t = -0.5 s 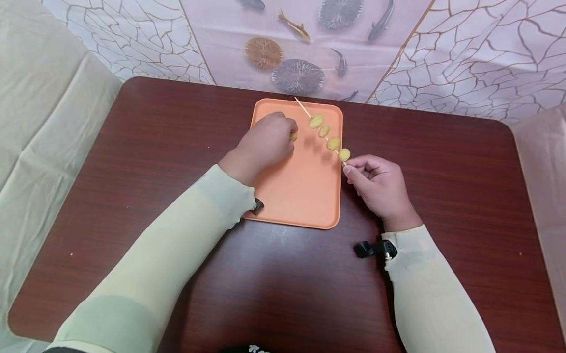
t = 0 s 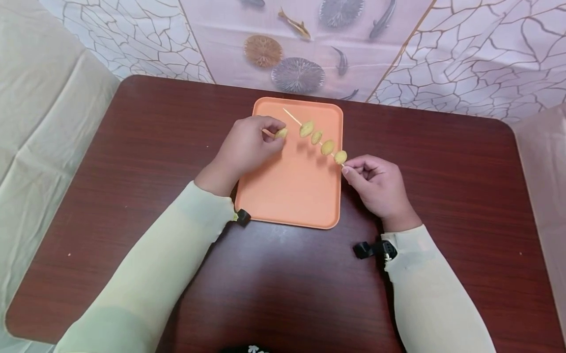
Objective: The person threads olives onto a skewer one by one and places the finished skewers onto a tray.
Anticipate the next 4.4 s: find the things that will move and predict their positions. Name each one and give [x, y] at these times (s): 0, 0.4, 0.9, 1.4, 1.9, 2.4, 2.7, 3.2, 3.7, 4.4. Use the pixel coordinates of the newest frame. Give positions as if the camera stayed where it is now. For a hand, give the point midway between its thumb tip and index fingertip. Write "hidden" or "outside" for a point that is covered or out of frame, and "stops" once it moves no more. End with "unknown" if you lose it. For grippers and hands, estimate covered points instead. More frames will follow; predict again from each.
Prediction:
wooden skewer with green olives: [322, 142] [318, 147] [318, 149] [316, 152] [316, 152] [315, 152] [314, 153] [312, 155] stops
green olive: [281, 132] [279, 130] [275, 125] [271, 120] [269, 117] [268, 119] [268, 120] [270, 123] [273, 128] [280, 133]
left hand: [290, 134] [285, 131] [281, 127] [278, 121] [276, 118] [276, 120] [276, 122] [276, 125] [281, 130] [288, 136]
right hand: [347, 168] [345, 171] [345, 173] [344, 174] stops

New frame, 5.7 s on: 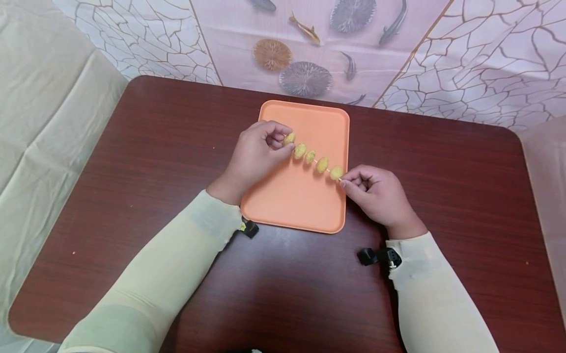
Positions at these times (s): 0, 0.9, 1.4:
wooden skewer with green olives: [316, 161] [310, 165] [331, 148]
green olive: [289, 138] [290, 141] [321, 125]
left hand: [298, 141] [298, 141] [290, 133]
right hand: [345, 182] [339, 195] [350, 183]

